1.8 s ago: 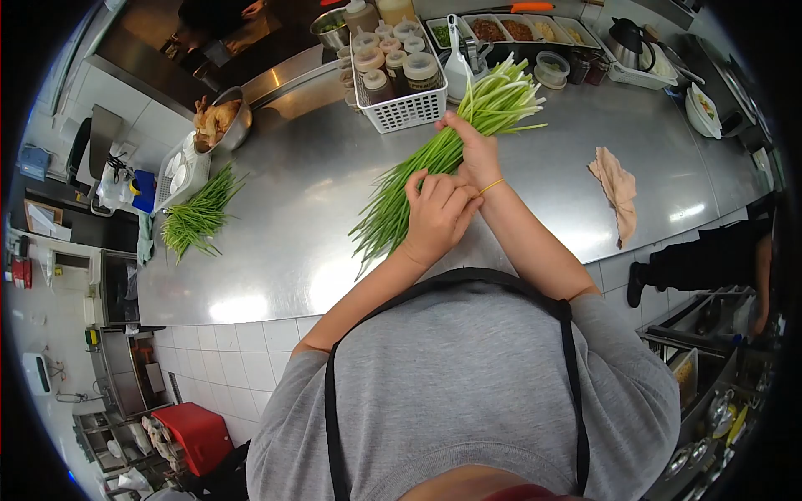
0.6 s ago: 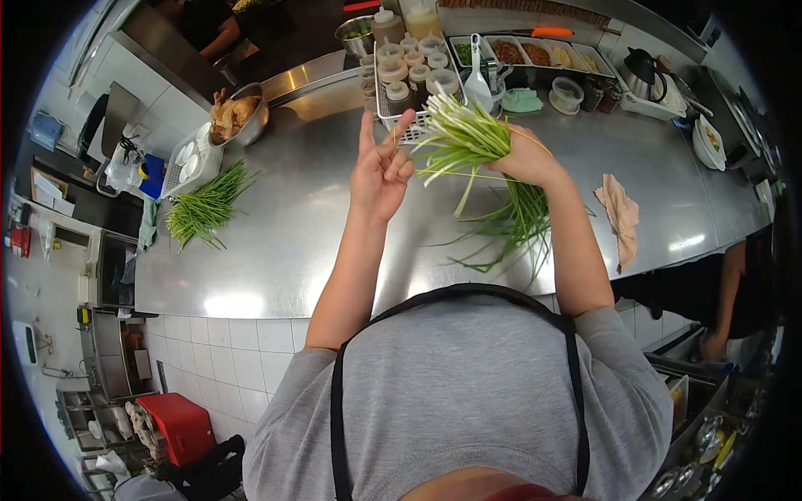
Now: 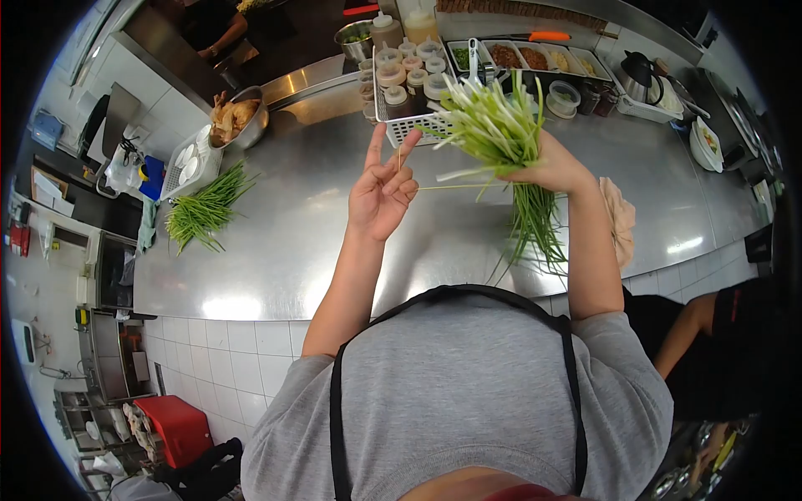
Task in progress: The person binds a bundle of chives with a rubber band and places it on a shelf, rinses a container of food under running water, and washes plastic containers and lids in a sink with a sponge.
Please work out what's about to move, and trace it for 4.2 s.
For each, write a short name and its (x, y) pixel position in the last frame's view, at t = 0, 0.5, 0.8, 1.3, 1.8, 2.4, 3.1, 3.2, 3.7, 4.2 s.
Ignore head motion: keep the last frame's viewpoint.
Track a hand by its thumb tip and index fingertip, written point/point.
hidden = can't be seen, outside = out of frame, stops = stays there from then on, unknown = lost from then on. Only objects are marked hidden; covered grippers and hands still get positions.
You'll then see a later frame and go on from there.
large bundle of green chives: (524, 175) (525, 169) (518, 182) (517, 185) (511, 185) (498, 192) (496, 191) (498, 194) (508, 207) (533, 220)
yellow rubber band: (454, 185) (481, 170) (468, 163) (462, 168) (463, 172) (421, 196) (437, 198) (442, 202) (451, 196) (480, 197)
left hand: (388, 167)/(383, 124) (436, 179)/(438, 150) (414, 125)/(409, 135) (384, 148)/(401, 156) (436, 187)/(451, 148) (437, 212)/(425, 122) (461, 217)/(436, 131) (466, 220)/(445, 138) (476, 226)/(464, 145) (493, 233)/(486, 156)
right hand: (502, 174)/(492, 132) (522, 142)/(518, 126) (505, 170)/(505, 151) (508, 171)/(508, 158) (501, 174)/(500, 156) (487, 217)/(476, 193) (496, 214)/(496, 198) (498, 218)/(499, 201) (513, 235)/(506, 219) (511, 238)/(509, 229)

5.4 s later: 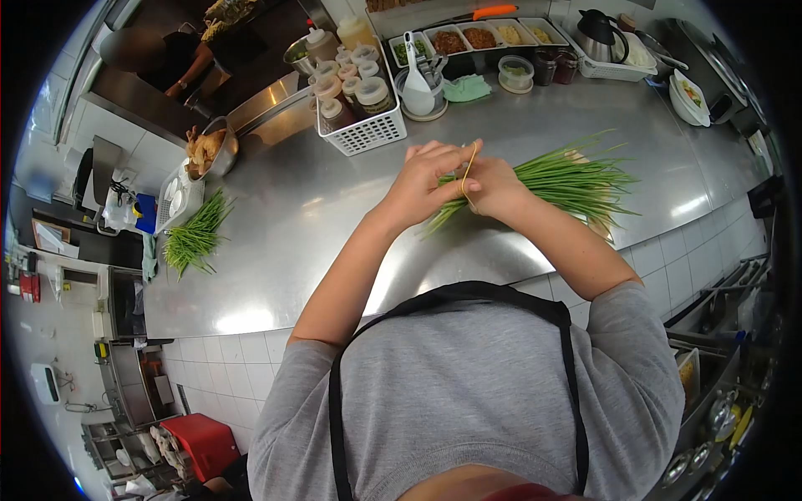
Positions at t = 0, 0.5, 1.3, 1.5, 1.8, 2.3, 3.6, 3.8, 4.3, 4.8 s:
large bundle of green chives: (524, 182) (567, 177) (599, 197) (613, 191) (638, 177) (530, 97) (700, 110) (720, 54) outside outside
yellow rubber band: (467, 175) (501, 178) (544, 217) (582, 199) (604, 182) (494, 123) (675, 120) (698, 53) hidden hidden
peach cloth: (589, 194) (589, 194) (589, 194) (589, 194) (589, 194) (590, 178) (683, 165) stops
left hand: (480, 194)/(478, 149) (507, 202)/(494, 153) (536, 237)/(539, 178) (552, 219)/(552, 160) (600, 206)/(596, 173) (554, 171)/(528, 147) (697, 156)/(674, 129) (679, 148)/(650, 124) (646, 173)/(640, 155) (644, 171)/(639, 155)
right hand: (470, 196)/(469, 193) (517, 185)/(515, 178) (552, 230)/(541, 204) (589, 220)/(561, 176) (682, 170)/(668, 158) (601, 217)/(596, 200) (703, 121)/(691, 107) (707, 59)/(698, 45) (643, 11)/outside (640, 8)/outside

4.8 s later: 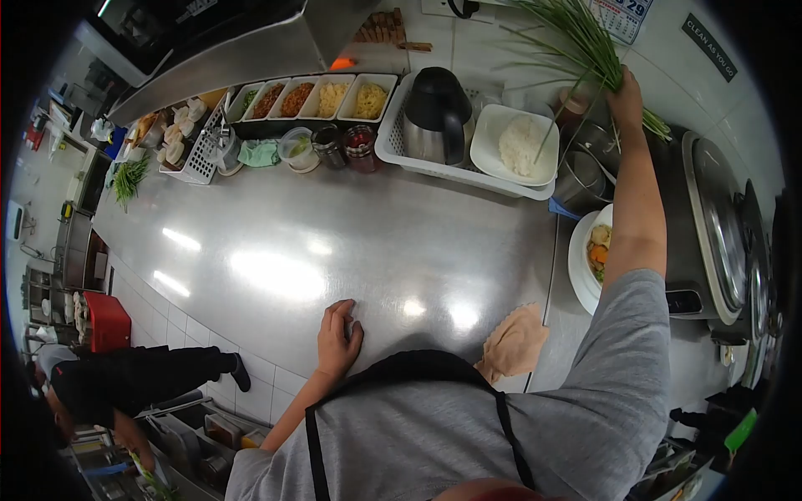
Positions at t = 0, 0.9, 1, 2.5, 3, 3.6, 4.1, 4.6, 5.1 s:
large bundle of green chives: (599, 60) (587, 90) (608, 80) (579, 85) stops
peach cloth: (514, 342) (514, 342) (514, 342) (514, 342) (465, 348) (305, 337) (223, 296) (225, 263) (230, 265)
white container of yellow shredded food: (368, 99) (368, 99) (368, 99) (368, 99) (368, 99) (368, 99) (368, 99) (368, 95) (346, 86)
left hand: (356, 324)/(351, 304) (357, 323)/(353, 304) (357, 323)/(353, 303) (352, 325)/(346, 305) (358, 337)/(345, 311) (283, 354)/(287, 333) (197, 299)/(206, 287) (209, 264)/(203, 242) (202, 242)/(195, 225)
right hand: (607, 84)/(615, 66) (613, 96)/(614, 76) (611, 107)/(623, 93) (589, 229)/(597, 173) (462, 366)/(467, 348) (301, 368)/(290, 363) (209, 267)/(209, 254) (360, 119)/(367, 112) (342, 98)/(347, 90)

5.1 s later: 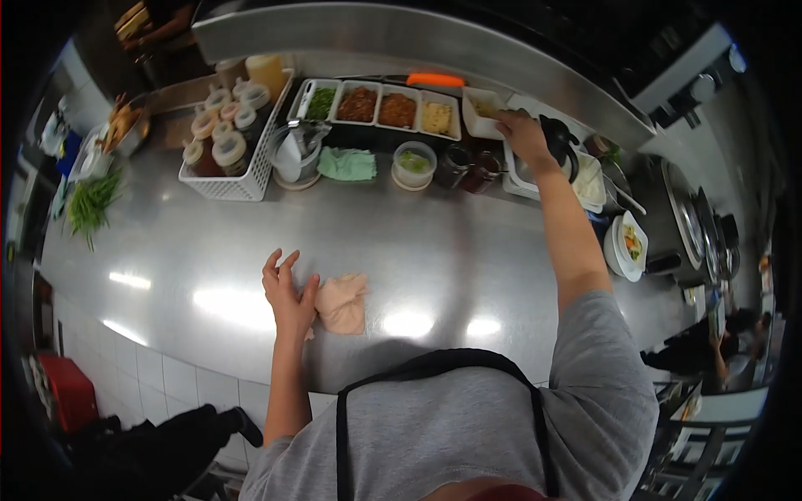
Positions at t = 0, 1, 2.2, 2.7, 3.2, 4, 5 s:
white container of yellow shredded food: (484, 113) (444, 308) (110, 390) (66, 335) (46, 328) hidden hidden
left hand: (316, 278)/(299, 255) (430, 318)/(403, 290) (99, 403)/(105, 391) (59, 345)/(66, 336) (42, 335)/(46, 327) unknown
right hand: (500, 127)/(499, 120) (468, 310)/(464, 274) (106, 396)/(103, 394) (59, 342)/(59, 336) (36, 325)/(36, 320) unknown

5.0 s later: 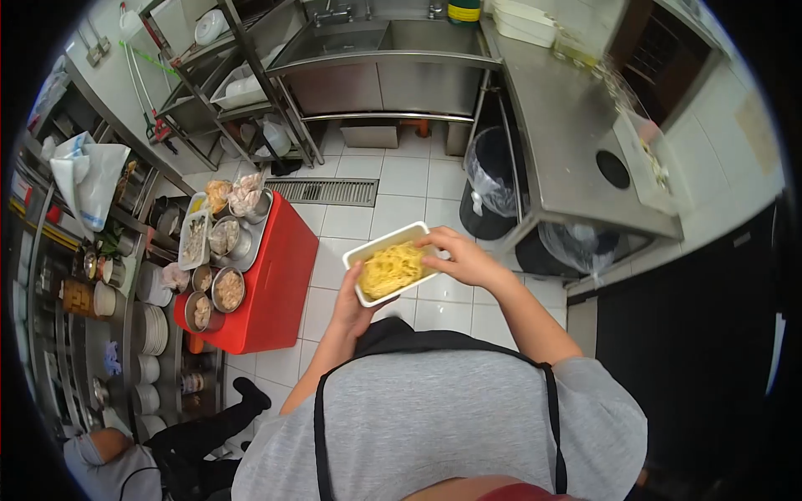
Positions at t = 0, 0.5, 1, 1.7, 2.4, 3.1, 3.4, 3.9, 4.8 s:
white container of yellow shredded food: (391, 264) (413, 86) (408, 39) (415, 21) (440, 35) (455, 39) (448, 33) (442, 32) (438, 26)
left hand: (357, 261)/(379, 255) (395, 85)/(403, 93) (390, 32)/(399, 40) (402, 17)/(408, 23) (430, 32)/(433, 36) (449, 19)/(448, 21) (441, 24)/(439, 33) (435, 36)/(434, 39) (431, 22)/(429, 20)
right hand: (425, 262)/(421, 250) (428, 77)/(434, 73) (430, 22)/(430, 22) (439, 8)/(439, 1) (444, 17)/(446, 18) (464, 38)/(466, 43) (456, 28)/(457, 34) (437, 31)/(444, 28) (433, 25)/(440, 26)

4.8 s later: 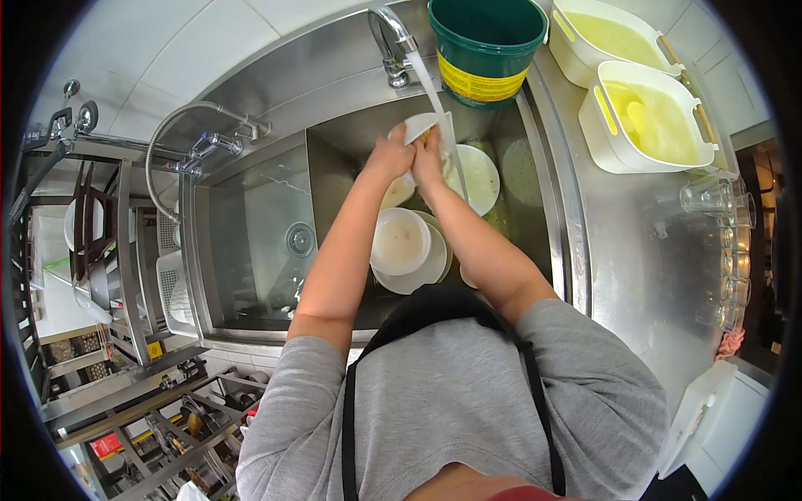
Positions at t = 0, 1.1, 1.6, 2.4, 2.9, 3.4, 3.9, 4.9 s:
white container of yellow shredded food: (427, 135) (453, 156) (446, 154) (428, 191) (444, 196) (505, 301) (518, 499) outside
left hand: (407, 144)/(399, 122) (438, 178)/(438, 164) (432, 178)/(434, 166) (409, 224)/(409, 197) (416, 225)/(422, 196) (465, 312)/(484, 287) (503, 496)/(515, 489) outside
right hand: (412, 132)/(429, 118) (484, 131)/(480, 128) (455, 105)/(449, 97) (445, 102)/(440, 97) (527, 248)/(519, 234) (555, 381)/(555, 362) (461, 488)/(465, 489) outside

